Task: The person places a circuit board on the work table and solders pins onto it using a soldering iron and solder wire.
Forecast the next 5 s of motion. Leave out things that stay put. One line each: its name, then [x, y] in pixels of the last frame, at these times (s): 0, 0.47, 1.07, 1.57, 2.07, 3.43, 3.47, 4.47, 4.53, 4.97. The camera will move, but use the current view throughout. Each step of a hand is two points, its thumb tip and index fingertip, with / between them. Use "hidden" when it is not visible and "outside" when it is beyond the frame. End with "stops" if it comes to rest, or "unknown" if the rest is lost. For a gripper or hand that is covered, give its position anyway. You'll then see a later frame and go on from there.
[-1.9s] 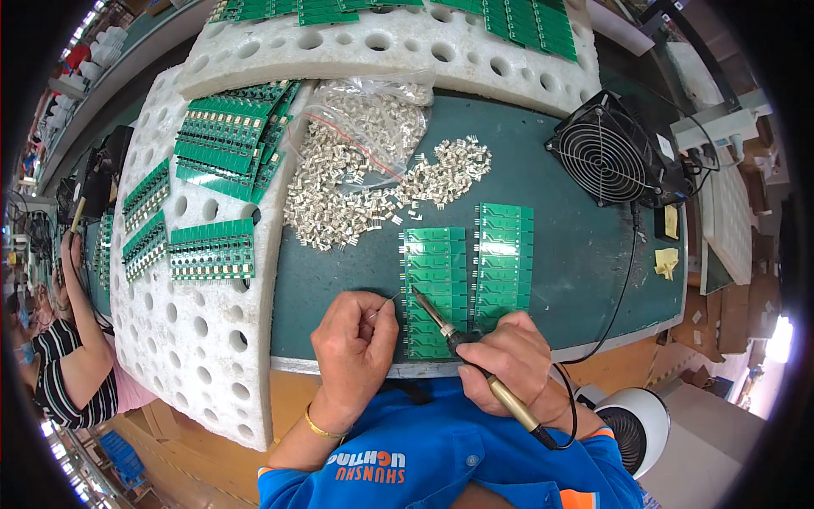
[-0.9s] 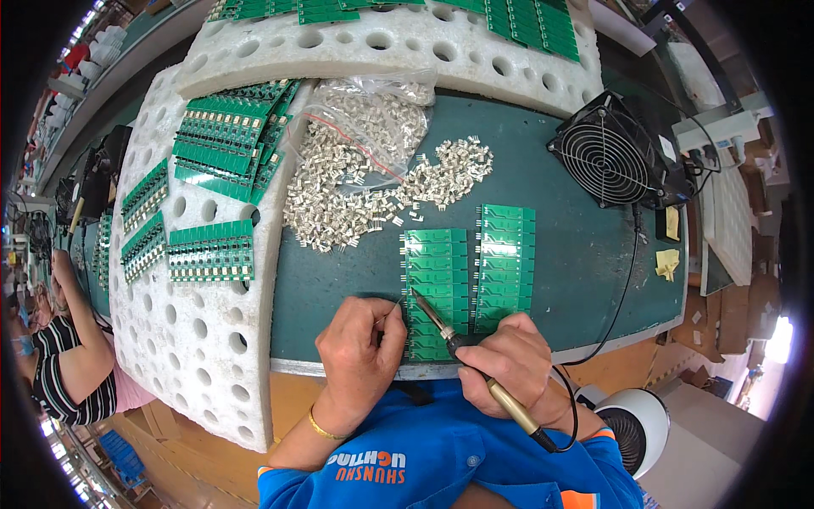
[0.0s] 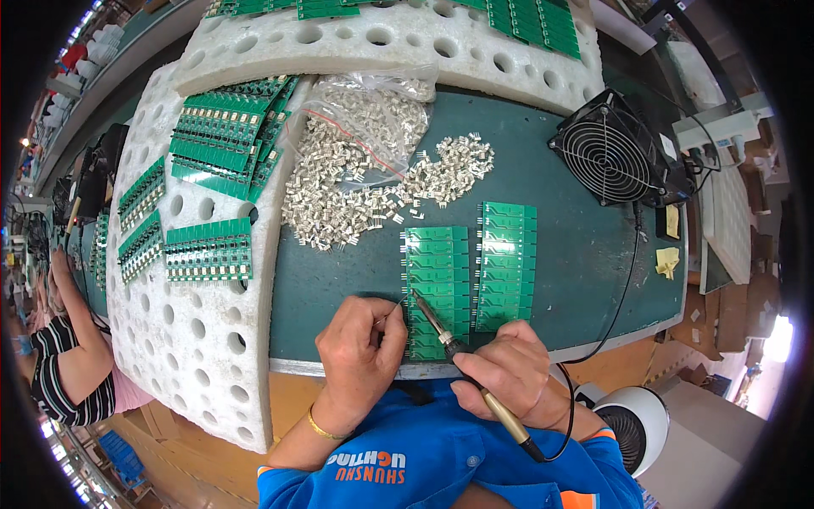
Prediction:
soldering iron with gold handle: [476, 377] [473, 379] [469, 381] [469, 381] [479, 375] [494, 376] [494, 377] [485, 377] stops
thin solder wire: [401, 302] [402, 300] [402, 301] [402, 301] [396, 298] [380, 308] [381, 310] [391, 315] stops
left hand: [395, 309]/[389, 315] [395, 307]/[392, 313] [398, 307]/[392, 313] [398, 305]/[394, 312] [391, 302]/[385, 309] [373, 318]/[366, 323] [376, 319]/[369, 324] [392, 320]/[385, 323] stops
right hand: [445, 381]/[457, 357] [441, 388]/[454, 359] [438, 391]/[453, 362] [438, 393]/[452, 364] [446, 382]/[460, 354] [470, 380]/[476, 361] [469, 381]/[475, 362] [461, 371]/[466, 358] stops

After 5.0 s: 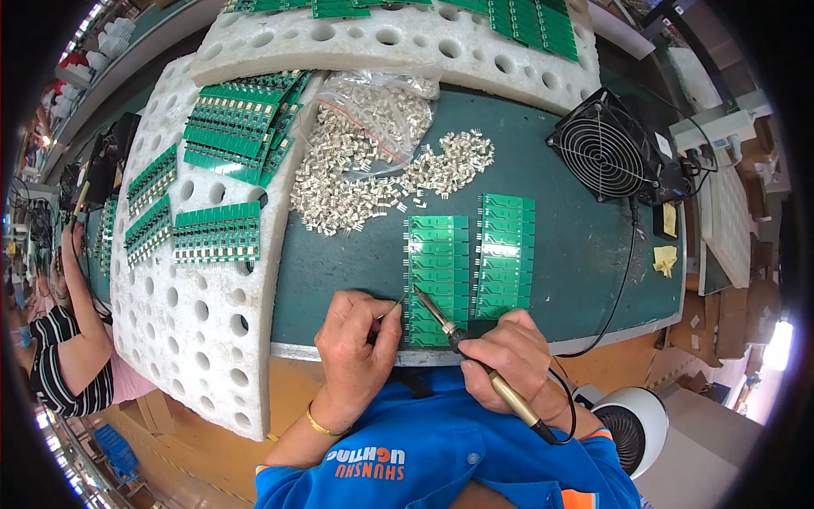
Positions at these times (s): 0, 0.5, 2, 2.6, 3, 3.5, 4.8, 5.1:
soldering iron with gold handle: [483, 365] [483, 365] [473, 377] [475, 375] [475, 372] [474, 371] [468, 379] [466, 379]
right hand: [460, 359]/[465, 345] [461, 357]/[465, 346] [439, 390]/[456, 356] [442, 387]/[458, 354] [442, 378]/[457, 350] [444, 375]/[456, 352] [435, 392]/[451, 361] [436, 389]/[450, 363]

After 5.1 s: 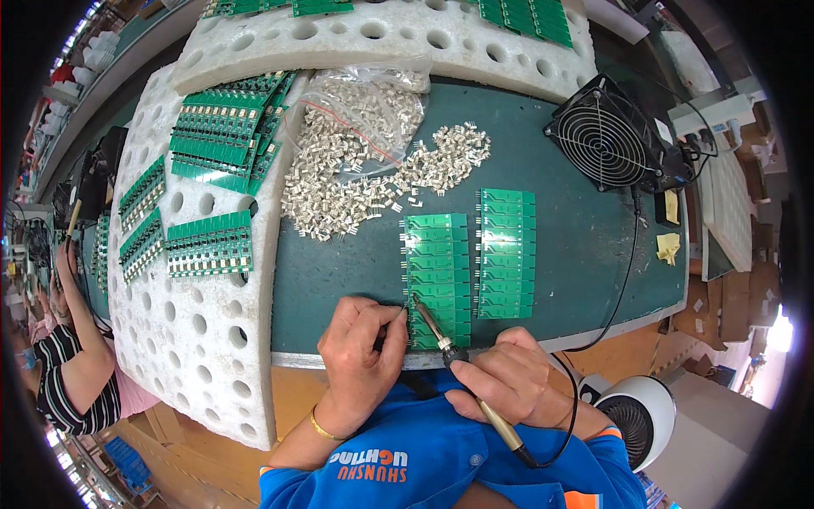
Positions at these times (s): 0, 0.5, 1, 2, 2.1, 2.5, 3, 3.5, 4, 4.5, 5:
soldering iron with gold handle: [472, 380] [485, 380] [490, 379] [488, 378] [487, 378] [486, 379] [484, 382] [481, 385] [477, 389] [483, 391] [485, 385]
thin solder wire: [406, 304] [386, 308] [398, 314] [405, 313] stops
left hand: [398, 314]/[396, 314] [386, 315]/[378, 319] [394, 320]/[392, 322] [396, 321]/[397, 321] stops
right hand: [442, 392]/[454, 365] [457, 389]/[466, 366] [465, 377]/[473, 361] [463, 372]/[470, 359] [463, 372]/[470, 359] [463, 374]/[467, 361] [459, 378]/[463, 365] [457, 384]/[463, 367] [451, 395]/[460, 370] [460, 395]/[470, 371] [457, 381]/[465, 365]

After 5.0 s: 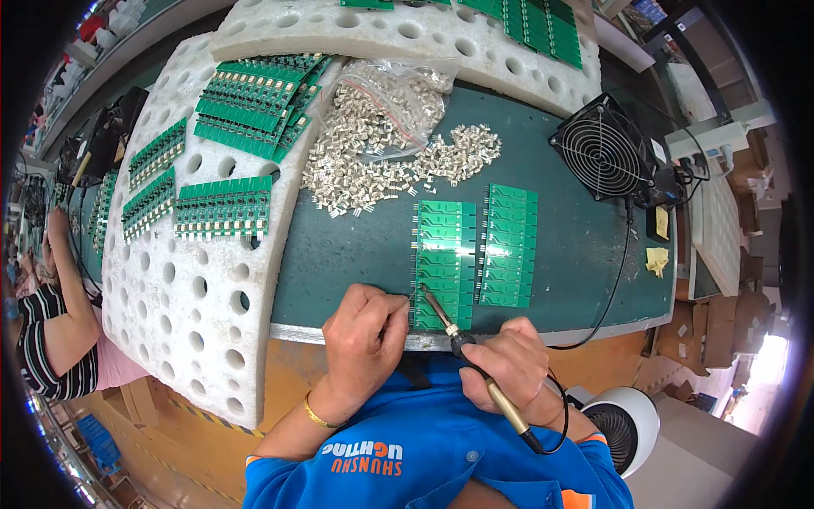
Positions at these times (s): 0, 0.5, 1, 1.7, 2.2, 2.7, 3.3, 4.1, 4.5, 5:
right hand: [454, 366]/[465, 347] [455, 363]/[464, 346] [456, 364]/[463, 348] [443, 381]/[460, 352] [434, 390]/[456, 355] [450, 390]/[468, 356] [461, 381]/[479, 352] [459, 371]/[474, 355] stops

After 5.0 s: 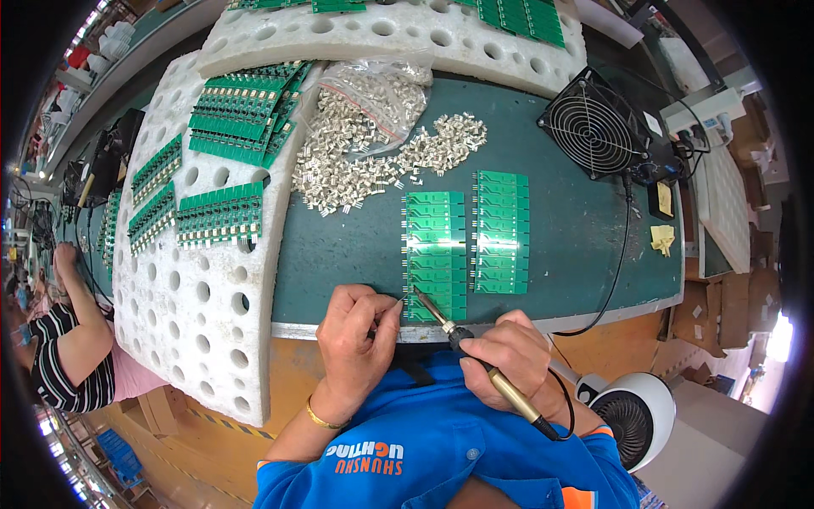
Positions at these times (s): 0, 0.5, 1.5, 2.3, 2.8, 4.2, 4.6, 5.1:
soldering iron with gold handle: [485, 364] [482, 363] [481, 365] [475, 370] [474, 371] [467, 379] [466, 379] [482, 374]
thin solder wire: [402, 298] [403, 298] [403, 300] [404, 299] [405, 297] [405, 300] [404, 299] [376, 309]
left hand: [393, 304]/[389, 305] [394, 304]/[390, 304] [394, 305]/[393, 305] [394, 306]/[394, 304] [397, 303]/[395, 299] [395, 306]/[395, 304] [394, 305]/[394, 303] [378, 313]/[368, 314]
right hand: [458, 358]/[466, 344] [456, 358]/[462, 345] [454, 359]/[460, 346] [440, 377]/[455, 350] [441, 374]/[455, 349] [430, 391]/[450, 360] [435, 387]/[449, 362] [456, 383]/[469, 358]

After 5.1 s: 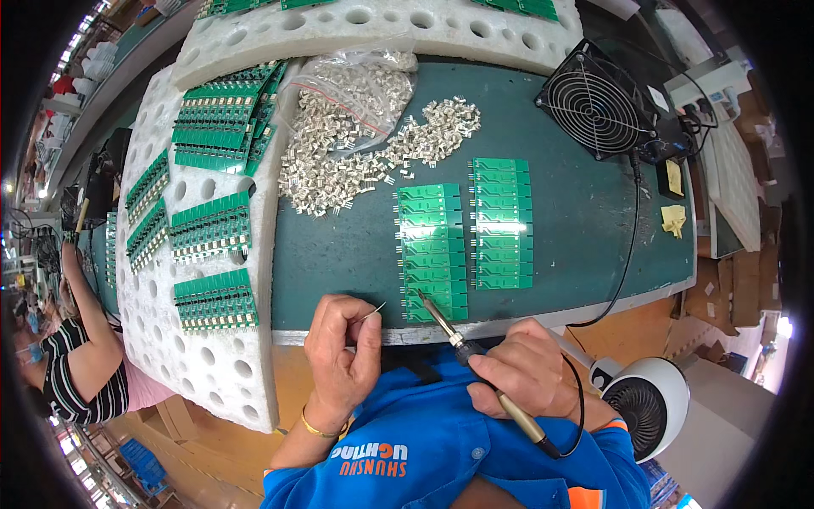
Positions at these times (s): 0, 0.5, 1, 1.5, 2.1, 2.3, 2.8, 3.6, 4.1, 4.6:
thin solder wire: [375, 310] [388, 316] [399, 308] [401, 310] stops
left hand: [378, 314]/[367, 316] [379, 323]/[375, 326] [388, 315]/[382, 319] [390, 317]/[386, 321] [395, 318]/[393, 322] stops
right hand: [461, 384]/[472, 360] [468, 374]/[478, 355] [462, 368]/[471, 355] [462, 367]/[468, 353] [463, 368]/[467, 355] [462, 370]/[467, 356] [458, 374]/[464, 357] [441, 398]/[459, 365] [446, 394]/[461, 368] [447, 386]/[461, 361]

